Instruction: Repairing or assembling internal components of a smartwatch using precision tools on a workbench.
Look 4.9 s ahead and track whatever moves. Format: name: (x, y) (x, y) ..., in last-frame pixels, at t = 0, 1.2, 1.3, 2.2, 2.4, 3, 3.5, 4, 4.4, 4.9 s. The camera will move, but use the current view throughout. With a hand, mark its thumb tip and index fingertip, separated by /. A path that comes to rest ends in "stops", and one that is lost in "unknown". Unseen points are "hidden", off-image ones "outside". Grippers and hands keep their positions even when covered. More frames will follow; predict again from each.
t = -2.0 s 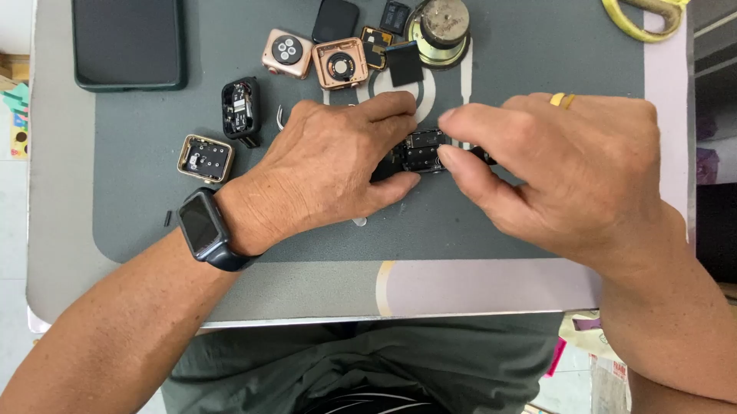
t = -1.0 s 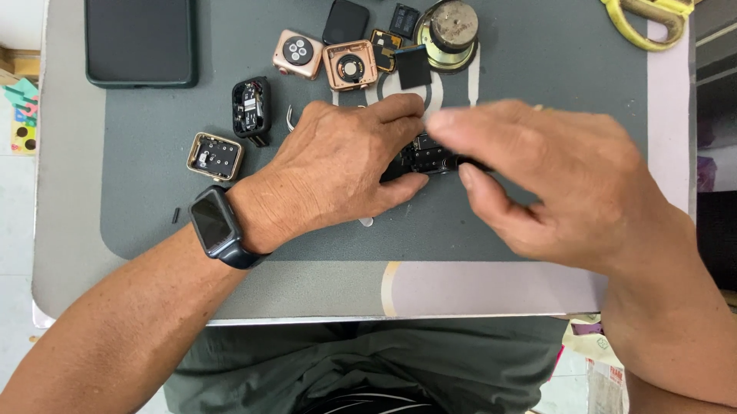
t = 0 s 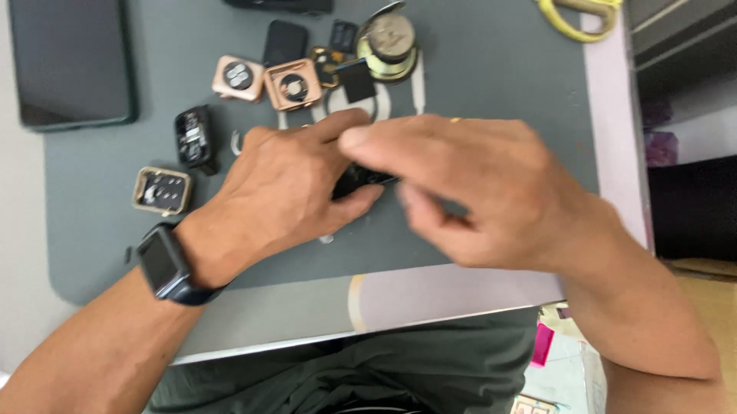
black precision screwdriver: hidden (433, 154) (424, 166) (423, 161) (441, 152) (439, 151) (431, 155) (439, 150) (430, 156) (443, 158)
opened black smartwatch body: (368, 176) (384, 161) (383, 163) (382, 161) (383, 159) (383, 158) (384, 158) stops
left hand: (370, 188)/(355, 145) (375, 186)/(368, 134) (373, 185)/(367, 142) (374, 185)/(357, 148) (375, 184)/(359, 142) (373, 184)/(359, 144) (375, 183)/(362, 139) (379, 185)/(363, 137) (378, 183)/(359, 146) (379, 184)/(372, 133)
right hand: (415, 170)/(360, 150) (409, 143)/(397, 84) (418, 152)/(378, 121) (430, 157)/(391, 120) (418, 126)/(401, 96) (401, 135)/(407, 92) (439, 153)/(394, 112) (427, 125)/(406, 105) (432, 154)/(392, 117) (417, 131)/(405, 119)

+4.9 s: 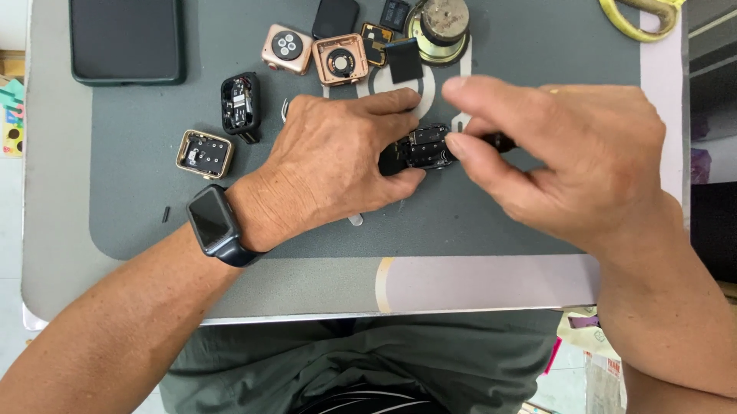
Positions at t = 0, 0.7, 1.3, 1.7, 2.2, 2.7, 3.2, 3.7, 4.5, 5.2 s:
black precision screwdriver: (495, 143) (484, 143) (487, 141) (483, 142) (480, 148) (479, 141) (490, 142) (472, 150) hidden hidden
left hand: (416, 168)/(414, 115) (415, 167)/(401, 127) (415, 166)/(404, 118) (414, 168)/(406, 121) (413, 169)/(405, 120) (413, 166)/(402, 124) (413, 166)/(402, 126) (413, 166)/(407, 122) (404, 153)/(410, 124) (398, 166)/(409, 135)
right hand: (470, 113)/(462, 98) (476, 125)/(453, 92) (479, 128)/(450, 98) (474, 131)/(446, 91) (463, 129)/(443, 108) (475, 141)/(445, 93) (465, 119)/(453, 101) (478, 141)/(441, 115) (494, 159)/(422, 138) (459, 147)/(428, 135)

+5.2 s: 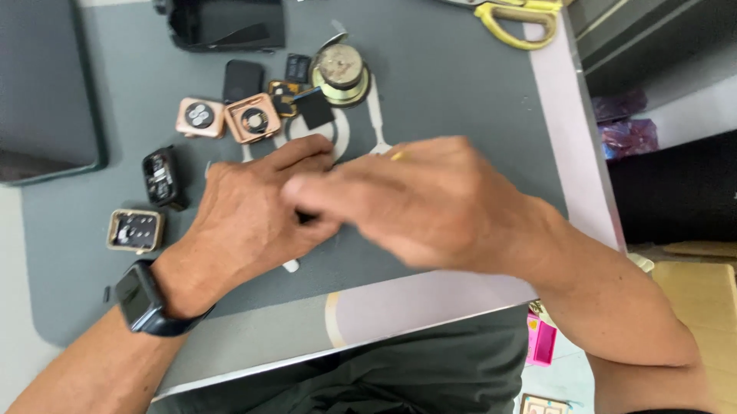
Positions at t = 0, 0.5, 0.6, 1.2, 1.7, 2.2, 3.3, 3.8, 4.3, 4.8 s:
black precision screwdriver: hidden (361, 187) (350, 192) (354, 191) (379, 179) (372, 176) (377, 172) (386, 171) (408, 171) (377, 179)
left hand: (325, 203)/(330, 173) (336, 203)/(324, 158) (338, 204)/(324, 161) (341, 205)/(321, 164) (339, 201)/(326, 151) (341, 200)/(327, 153) (342, 205)/(322, 166) (341, 204)/(328, 162) (341, 201)/(331, 152) (340, 203)/(329, 163)
right hand: (346, 189)/(306, 187) (367, 169)/(319, 153) (361, 179)/(320, 169) (365, 182)/(322, 170) (344, 161)/(343, 148) (349, 172)/(333, 137) (374, 163)/(333, 126) (375, 165)/(357, 137) (364, 154)/(413, 168) (345, 181)/(338, 122)

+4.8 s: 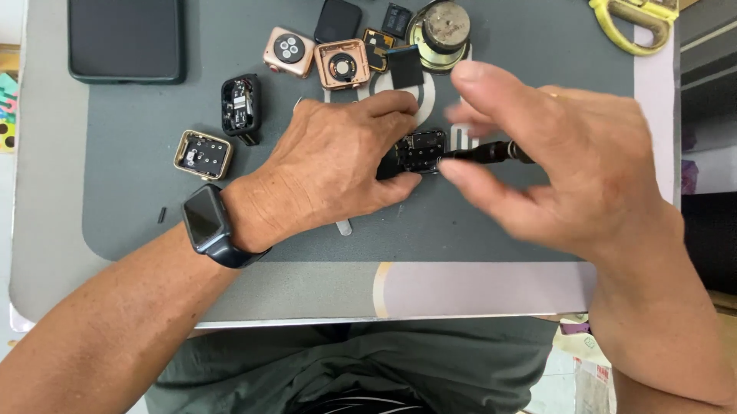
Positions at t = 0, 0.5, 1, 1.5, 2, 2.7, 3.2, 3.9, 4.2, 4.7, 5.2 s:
black precision screwdriver: (489, 153) (466, 167) (495, 148) (499, 135) (507, 123) (493, 143) (482, 158) (482, 156) (483, 154) (496, 147) (479, 160)
left hand: (411, 175)/(406, 131) (411, 174)/(406, 131) (412, 176)/(408, 126) (413, 179)/(410, 113) (477, 411)/(482, 401) (416, 185)/(426, 123) (418, 183)/(423, 135) (417, 176)/(413, 135) (416, 176)/(405, 140) (423, 172)/(403, 142) (423, 175)/(401, 138)
right hand: (445, 150)/(471, 82) (474, 155)/(437, 139) (463, 122)/(467, 91) (467, 129)/(470, 67) (486, 108)/(484, 59) (482, 128)/(465, 82) (485, 157)/(447, 122) (476, 154)/(447, 115) (485, 156)/(452, 110) (474, 125)/(464, 97) (472, 145)/(441, 122)

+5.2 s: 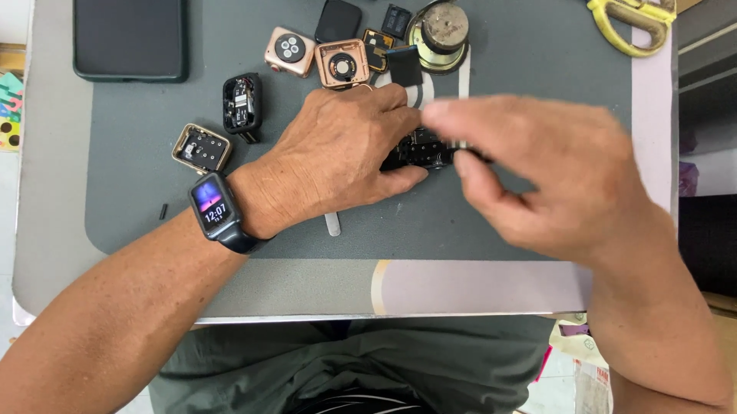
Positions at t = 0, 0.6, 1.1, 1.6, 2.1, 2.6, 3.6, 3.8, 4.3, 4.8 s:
black precision screwdriver: (474, 154) (487, 146) (492, 149) (484, 150) (490, 144) (491, 147) (479, 150) (485, 145) (500, 146) (469, 156)
right hand: (468, 139)/(437, 115) (471, 128)/(446, 105) (454, 127)/(457, 100) (472, 131)/(453, 103) (459, 125)/(461, 91) (479, 116)/(457, 95) (481, 144)/(448, 103) (454, 133)/(457, 92) (466, 116)/(469, 88) (454, 157)/(439, 128)

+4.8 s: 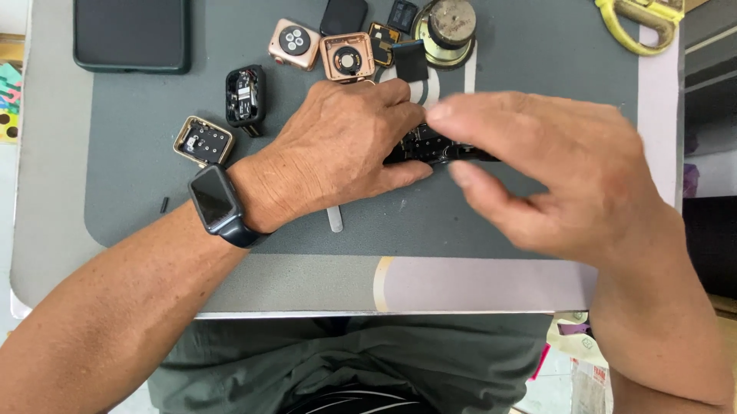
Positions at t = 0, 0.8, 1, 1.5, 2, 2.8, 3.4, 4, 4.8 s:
black precision screwdriver: (474, 152) (483, 144) (502, 141) (491, 145) (491, 139) (498, 139) (504, 135) stops
left hand: (425, 170)/(399, 131) (424, 172)/(406, 125) (423, 172)/(408, 125) (425, 170)/(406, 126) (424, 171)/(404, 129) (418, 169)/(413, 124) (418, 168)/(403, 130) stops
right hand: (459, 152)/(444, 122) (486, 142)/(455, 98) (475, 113)/(470, 89) (476, 122)/(456, 96) (481, 124)/(467, 74) (490, 130)/(466, 91) (497, 112)/(478, 74) (498, 105)/(482, 69) (482, 109)/(480, 83)

